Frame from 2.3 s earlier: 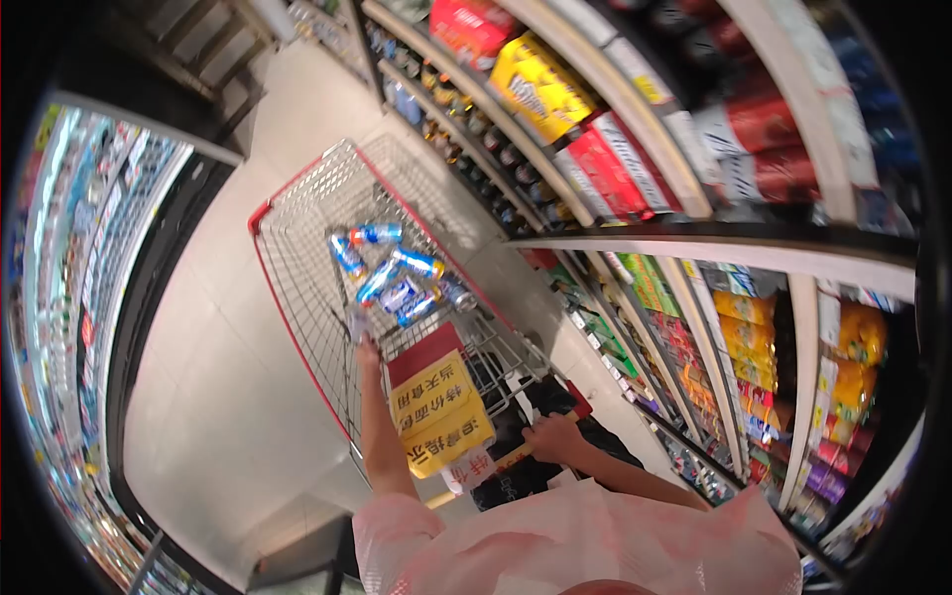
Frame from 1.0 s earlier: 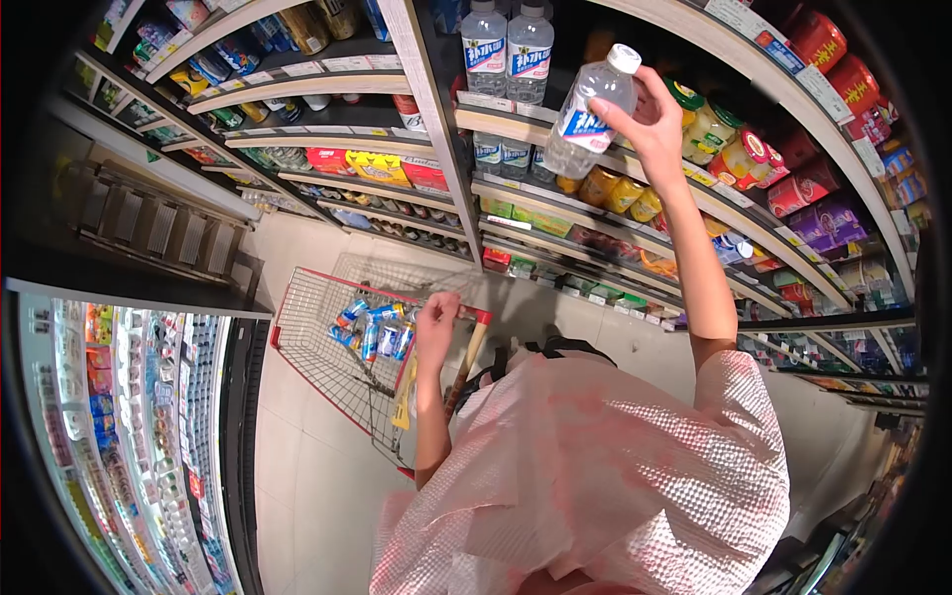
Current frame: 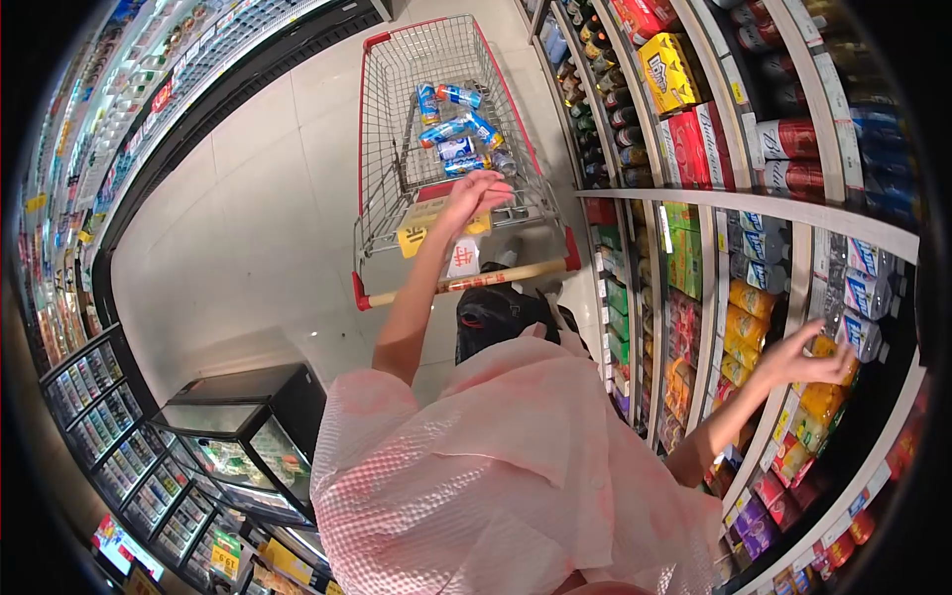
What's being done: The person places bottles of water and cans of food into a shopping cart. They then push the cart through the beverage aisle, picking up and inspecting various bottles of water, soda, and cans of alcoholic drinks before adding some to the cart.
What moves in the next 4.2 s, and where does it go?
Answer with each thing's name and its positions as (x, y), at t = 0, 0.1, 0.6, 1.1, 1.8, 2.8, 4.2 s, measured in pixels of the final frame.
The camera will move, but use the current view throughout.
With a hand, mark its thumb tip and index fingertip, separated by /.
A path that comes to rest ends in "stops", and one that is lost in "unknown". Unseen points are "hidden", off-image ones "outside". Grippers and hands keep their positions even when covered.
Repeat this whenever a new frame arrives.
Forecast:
wire shopping cart with red trim: (446, 156) (446, 156) (449, 157) (449, 157) (459, 157) (468, 154) (465, 132)
tall blue and purple drink can: (501, 159) (501, 159) (501, 159) (501, 159) (511, 157) (519, 176) (711, 516)
left hand: (494, 182)/(501, 180) (482, 176)/(483, 174) (489, 194)/(485, 191) (492, 192)/(485, 186) (510, 180)/(516, 164) (505, 185)/(515, 168) (663, 483)/(696, 469)
right hand: (815, 309)/(837, 327) (710, 282)/(731, 278) (534, 280)/(535, 265) (530, 279)/(535, 268) (535, 288)/(538, 275) (544, 299)/(548, 296) (723, 504)/(732, 470)

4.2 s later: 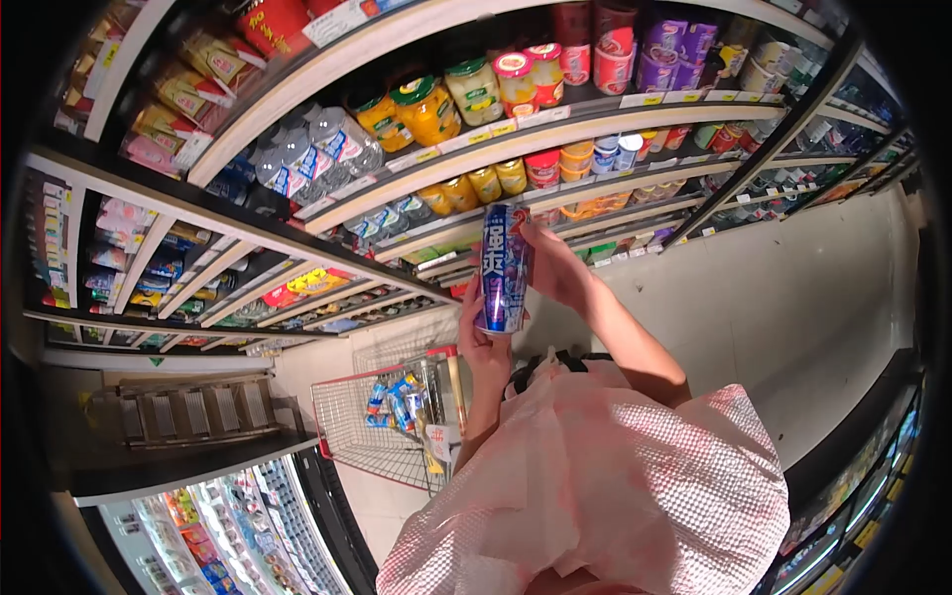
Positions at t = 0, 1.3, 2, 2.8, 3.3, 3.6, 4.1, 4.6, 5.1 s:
tall blue and purple drink can: (503, 269) (508, 287) (416, 315) (376, 412) (298, 359) (260, 337) (243, 331) (227, 322) (189, 317)
left hand: (512, 325)/(479, 296) (484, 354)/(479, 281) (400, 316)/(426, 306) (356, 424)/(375, 416) (260, 381)/(282, 373) (227, 358)/(245, 351) (223, 346)/(230, 336) (210, 342)/(197, 331) (168, 327)/(162, 325)
right hand: (527, 224)/(490, 229) (524, 255)/(511, 246) (415, 359)/(402, 327) (374, 455)/(366, 435) (281, 421)/(266, 402) (239, 398)/(229, 393) (227, 373)/(212, 362) (194, 354)/(192, 327) (159, 353)/(153, 324)

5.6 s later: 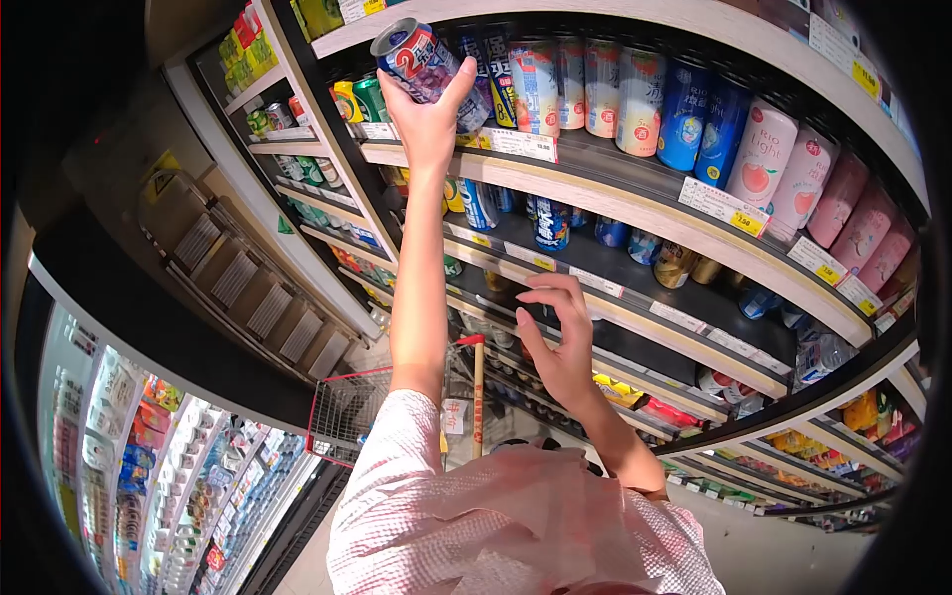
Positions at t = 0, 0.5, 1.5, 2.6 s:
tall blue and purple drink can: (430, 71) (456, 73) (491, 86) hidden
left hand: (470, 64)/(417, 52) (492, 79)/(420, 62) (391, 419)/(378, 416) (430, 457)/(421, 451)
right hand: (519, 318)/(524, 299) (511, 349)/(513, 340) (469, 409)/(470, 407) (477, 456)/(480, 452)

